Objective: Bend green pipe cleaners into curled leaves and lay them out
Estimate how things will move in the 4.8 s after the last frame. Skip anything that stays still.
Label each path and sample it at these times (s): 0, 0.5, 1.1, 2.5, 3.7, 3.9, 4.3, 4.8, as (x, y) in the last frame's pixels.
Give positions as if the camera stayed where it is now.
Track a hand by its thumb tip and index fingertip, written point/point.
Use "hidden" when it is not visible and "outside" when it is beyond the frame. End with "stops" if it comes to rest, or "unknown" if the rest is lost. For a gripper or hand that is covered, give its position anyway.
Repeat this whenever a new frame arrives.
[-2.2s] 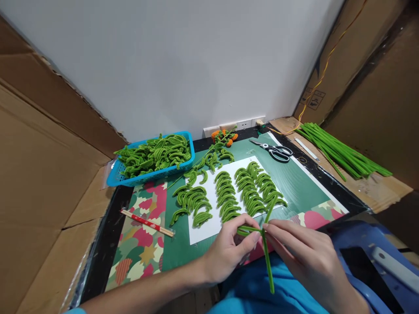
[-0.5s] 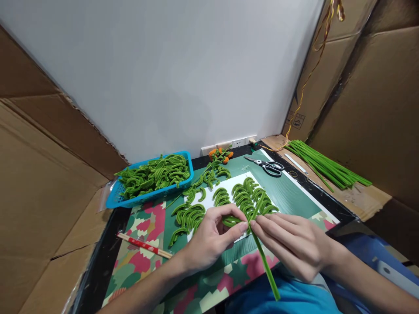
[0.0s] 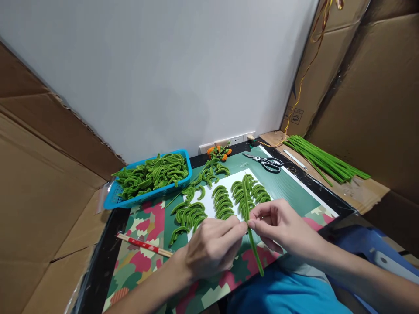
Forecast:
green pipe cleaner leaf: (249, 226) (242, 220) (253, 226) (264, 239) (256, 243) (260, 241) (266, 244) (254, 236)
left hand: (239, 236)/(252, 239) (249, 218)/(245, 224) (250, 221)/(251, 230) (260, 243)/(253, 263) (251, 236)/(249, 243) (256, 240)/(253, 249) (262, 250)/(260, 263) (256, 236)/(255, 245)
right hand: (241, 227)/(254, 236) (251, 219)/(252, 230) (255, 223)/(265, 240) (268, 234)/(265, 242) (249, 251)/(248, 263) (251, 252)/(257, 263) (252, 253)/(269, 259) (258, 229)/(259, 228)

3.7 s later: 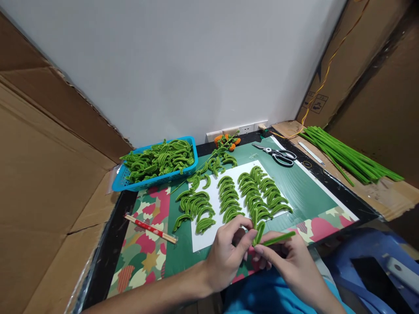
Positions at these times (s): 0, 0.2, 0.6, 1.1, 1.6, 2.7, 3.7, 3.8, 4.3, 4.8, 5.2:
green pipe cleaner leaf: (261, 239) (265, 237) (272, 242) (259, 232) (264, 244) (252, 225) (247, 249) (248, 255) (267, 239) (266, 238) (257, 235)
left hand: (256, 232)/(253, 238) (262, 236)/(257, 244) (267, 248)/(263, 259) (261, 232)/(259, 240) (266, 237)/(260, 254) (251, 222)/(254, 229) (264, 252)/(247, 273) (264, 254)/(245, 274) (272, 251)/(272, 267) (263, 245)/(255, 269) (254, 233)/(251, 258)
right hand: (252, 247)/(251, 257) (254, 247)/(260, 259) (257, 250)/(274, 258) (265, 225)/(265, 224) (270, 243)/(265, 243) (272, 234)/(264, 217) (246, 257)/(243, 249) (245, 262)/(240, 253) (261, 233)/(269, 245) (267, 226)/(273, 233) (266, 228)/(265, 226)

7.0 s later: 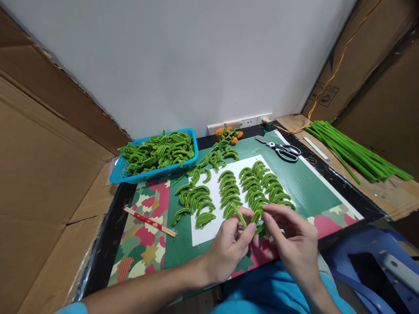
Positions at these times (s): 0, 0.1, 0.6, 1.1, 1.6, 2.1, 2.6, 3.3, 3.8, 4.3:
green pipe cleaner leaf: (254, 222) (253, 222) (252, 223) (250, 220) (250, 222) (248, 220) (248, 220) (257, 235) (250, 225) (249, 232)
left hand: (257, 222)/(256, 223) (254, 219)/(254, 224) (255, 219)/(251, 232) (253, 218)/(250, 219) (255, 222)/(248, 223) (254, 222)/(248, 223) (256, 223)/(251, 225) (269, 240)/(259, 244) (256, 224)/(253, 232) (260, 231)/(256, 233)
right hand: (264, 215)/(262, 209) (262, 216)/(258, 214) (261, 216)/(260, 212) (260, 220)/(259, 215) (258, 222)/(256, 228) (258, 223)/(255, 227) (258, 224)/(257, 231) (277, 220)/(251, 218) (267, 222)/(260, 223) (267, 236)/(264, 241)

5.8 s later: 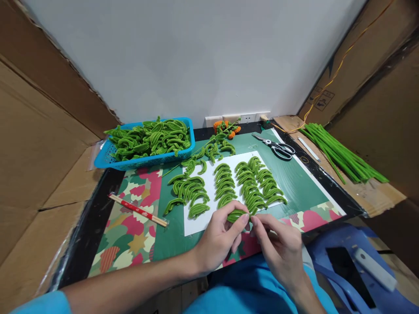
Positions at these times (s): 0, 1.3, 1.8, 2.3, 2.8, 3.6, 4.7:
green pipe cleaner leaf: (238, 217) (244, 221) (242, 225) (242, 223) (241, 218) (239, 218) (245, 226)
left hand: (253, 213)/(250, 217) (258, 221)/(251, 224) (256, 224)/(251, 229) (256, 222)/(249, 225) (255, 218)/(249, 217) (252, 218)/(250, 222) (262, 231)/(256, 233)
right hand: (254, 220)/(249, 229) (273, 228)/(260, 225) (270, 237)/(259, 243) (262, 231)/(253, 234) (260, 224)/(254, 224) (273, 225)/(254, 216) (262, 237)/(254, 233)

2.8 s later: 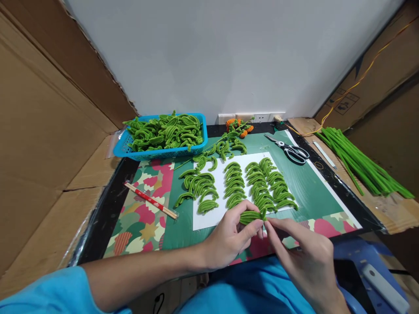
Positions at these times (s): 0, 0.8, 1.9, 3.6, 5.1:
green pipe cleaner leaf: (251, 217) (249, 217) (255, 226) (247, 205) (253, 208)
left hand: (266, 220)/(259, 217) (263, 219)/(259, 222) (275, 233)/(266, 235) unknown
right hand: (271, 226)/(265, 225) (285, 229)/(266, 217) (272, 240)/(264, 234) (261, 192)/(260, 218) (270, 210)/(262, 206)

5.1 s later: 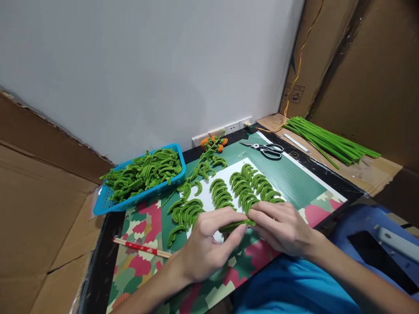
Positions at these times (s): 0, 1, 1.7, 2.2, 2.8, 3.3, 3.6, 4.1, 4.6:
green pipe cleaner leaf: (237, 226) (236, 228) (241, 236) (247, 222) (262, 241) (249, 269) (263, 245) (249, 255) (250, 245)
left hand: (245, 227)/(253, 226) (247, 228)/(253, 231) (249, 234)/(255, 242) (246, 234)/(250, 236) (252, 257)/(254, 249) (278, 295)/(275, 298) (256, 260)/(258, 252) (271, 264)/(275, 278) (261, 239)/(262, 254)
right hand: (253, 222)/(247, 220) (249, 231)/(255, 235) (256, 233)/(253, 234) (249, 220)/(261, 235) (257, 229)/(275, 253) (276, 282)/(279, 289) (260, 236)/(278, 259) (274, 254)/(271, 271) (261, 229)/(274, 249)

